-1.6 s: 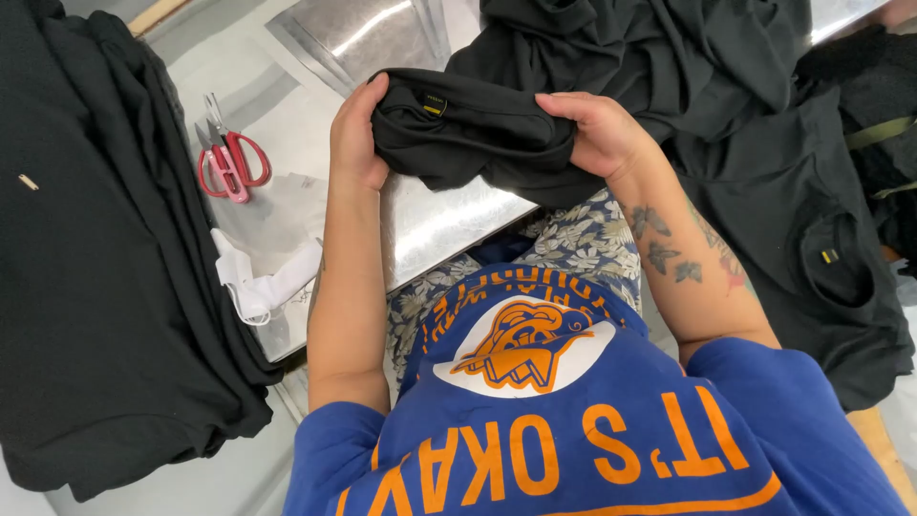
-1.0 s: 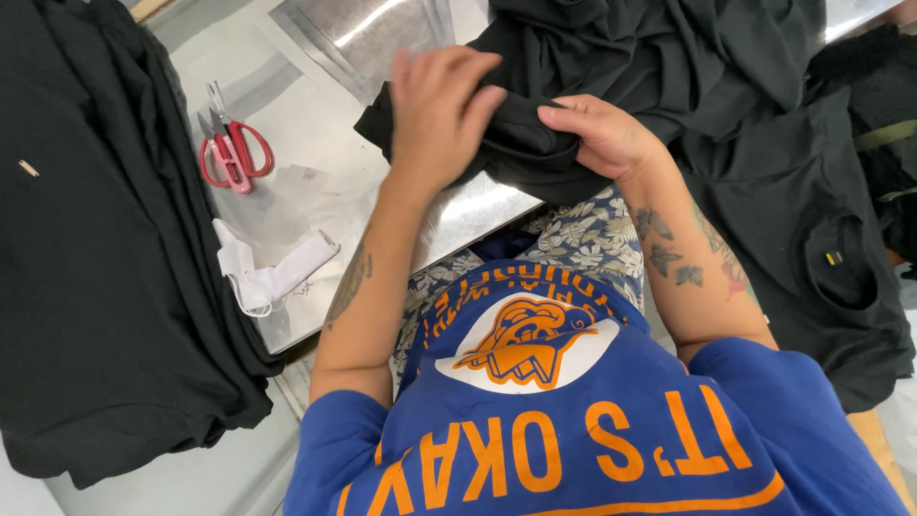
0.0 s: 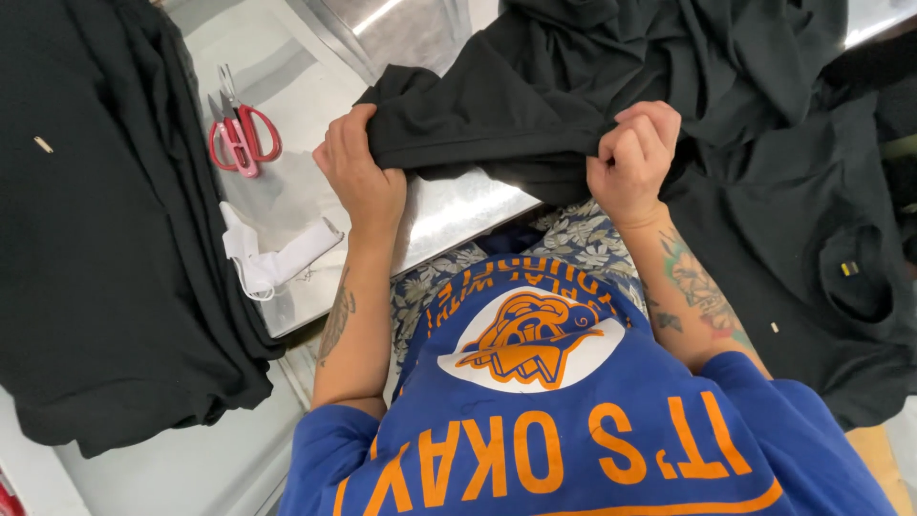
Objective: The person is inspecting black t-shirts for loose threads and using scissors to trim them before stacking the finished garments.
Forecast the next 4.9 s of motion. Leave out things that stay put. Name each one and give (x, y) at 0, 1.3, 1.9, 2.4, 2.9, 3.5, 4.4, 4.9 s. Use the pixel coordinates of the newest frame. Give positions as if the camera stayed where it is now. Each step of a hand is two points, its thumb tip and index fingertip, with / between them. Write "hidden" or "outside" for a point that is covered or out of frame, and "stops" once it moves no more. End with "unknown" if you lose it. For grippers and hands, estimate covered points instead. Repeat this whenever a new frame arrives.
black t-shirt: (602, 79) (591, 83) (593, 83) (560, 83) (552, 83) (590, 83) (600, 82) (601, 73)
pink thread snips: (234, 139) (241, 120) (265, 122) (264, 123) (267, 115) (373, 85) (471, 126) (525, 149)
red-handled scissors: (244, 126) (244, 126) (275, 124) (268, 113) stops
left hand: (368, 132)/(374, 108) (298, 154)/(275, 166) (264, 142)/(254, 139) (247, 229)/(230, 217) (265, 147)/(259, 130) (368, 125)/(386, 135) (511, 142)/(547, 137) (510, 150)/(542, 130)
right hand: (619, 128)/(610, 160) (612, 126)/(611, 148) (599, 129)/(609, 160) (584, 152)/(602, 153) (592, 135)/(611, 156) stops

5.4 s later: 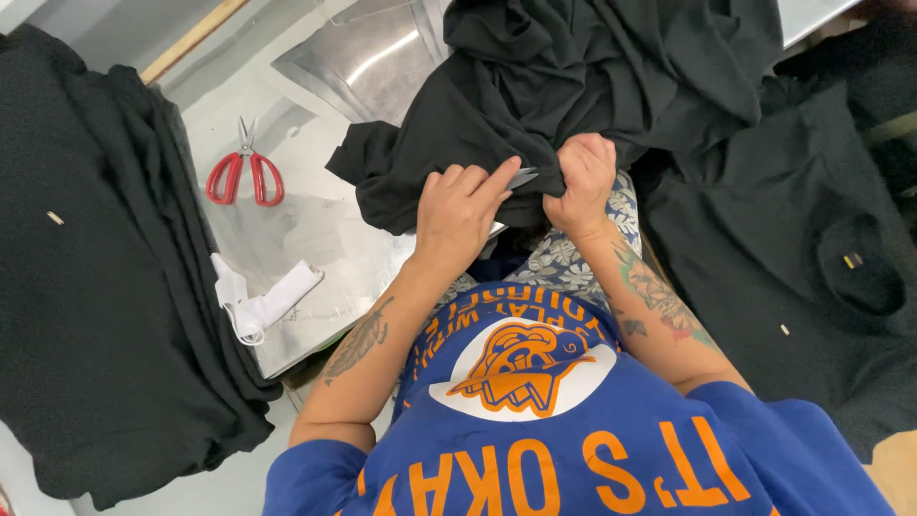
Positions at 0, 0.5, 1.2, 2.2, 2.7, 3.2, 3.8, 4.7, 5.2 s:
pink thread snips: (509, 183) (505, 184) (501, 182) (529, 185) (521, 181) (531, 186) (526, 184) (520, 145) (516, 156)
left hand: (507, 187)/(520, 157) (504, 188)/(513, 161) (506, 194)/(506, 159) (520, 192)/(534, 166) (515, 190)/(526, 162) (522, 191)/(537, 167) (511, 183)/(539, 165) (529, 152)/(530, 144) (533, 155)/(531, 150)
right hand: (554, 156)/(559, 175) (553, 158)/(557, 176) (556, 157)/(557, 175) (553, 154)/(558, 175) (553, 153)/(558, 176) (550, 152)/(559, 176) (539, 154)/(557, 176) (540, 156)/(556, 175) (530, 162)/(557, 176)

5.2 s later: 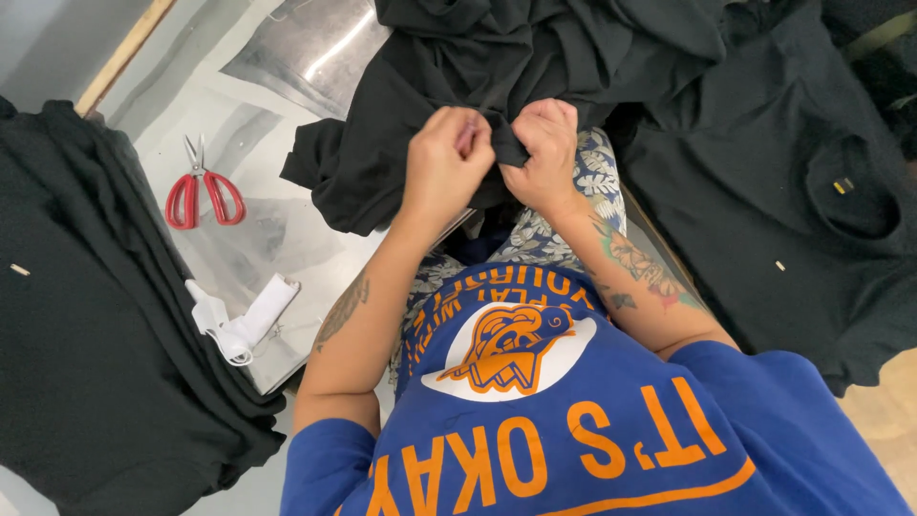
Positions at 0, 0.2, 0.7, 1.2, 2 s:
pink thread snips: (470, 133) (492, 143) (457, 117) (450, 115) (243, 145)
left hand: (486, 130)/(482, 126) (493, 151)/(494, 142) (468, 128)/(464, 142) (459, 126)/(454, 131) (255, 147)/(232, 125)
right hand: (486, 137)/(517, 147) (490, 132)/(516, 150) (506, 128)/(515, 145) (512, 128)/(513, 145) (507, 170)/(515, 92)

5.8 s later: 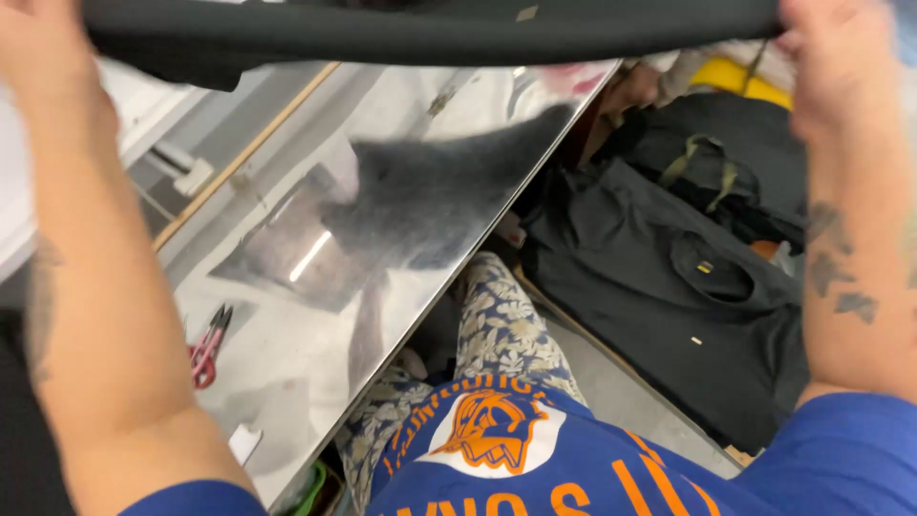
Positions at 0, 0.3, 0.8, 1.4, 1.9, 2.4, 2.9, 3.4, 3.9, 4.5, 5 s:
black t-shirt: (444, 29) (418, 119) (435, 76) (457, 75) stops
black t-shirt: (673, 301) (673, 301) (673, 301) (673, 301) (657, 283) (668, 288) (675, 230) (453, 193) (377, 216) (398, 227) (396, 235)
left hand: (69, 19)/(62, 10) (279, 178)/(272, 167) (358, 140)/(342, 115) (316, 171)/(303, 147) (219, 246)/(203, 229) (257, 238)/(235, 216) (609, 317)/(619, 217) (248, 161)/(268, 139) (264, 300)/(281, 284) (342, 193)/(326, 174) (330, 196)/(326, 181)

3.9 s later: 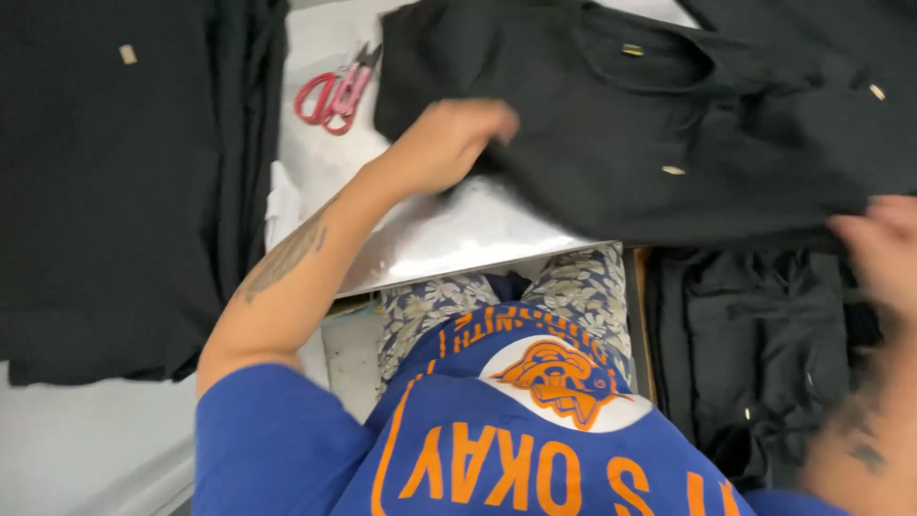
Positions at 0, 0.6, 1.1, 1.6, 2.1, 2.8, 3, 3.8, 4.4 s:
black t-shirt: (616, 136) (600, 150) (602, 152) (598, 157) (583, 148) (586, 167) (589, 167) outside (884, 51)
left hand: (474, 141)/(505, 140) (597, 79)/(601, 44) (586, 72)/(594, 52) (586, 72)/(592, 55) (516, 18)/outside (422, 213)/(391, 184) (416, 223)/(422, 196) outside (598, 64)/(616, 14)
right hand: (836, 211)/(854, 200) (708, 73)/(714, 66) (755, 51)/(725, 47) (733, 58)/(713, 64) (732, 67)/(729, 64) (706, 239)/(690, 225) (746, 260)/(715, 240) outside (658, 336)/(672, 343)

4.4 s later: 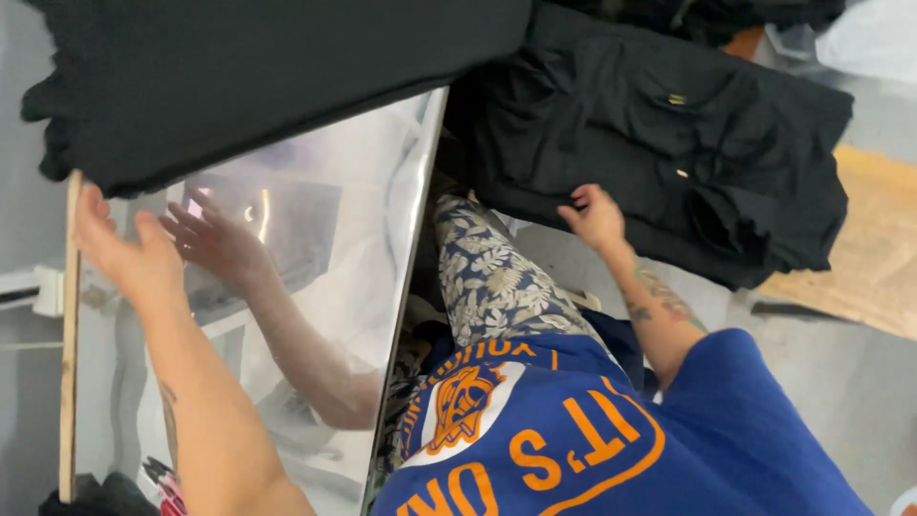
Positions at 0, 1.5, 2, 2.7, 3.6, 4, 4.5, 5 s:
black t-shirt: (652, 143) (772, 141) (510, 248) (287, 241) (311, 281) (310, 285) stops
left hand: (246, 201)/(190, 193) (530, 127)/(526, 100) (28, 324)/(68, 369) (141, 441)/(114, 454) (184, 309)/(183, 309) stops
right hand: (561, 208)/(575, 196) outside unknown

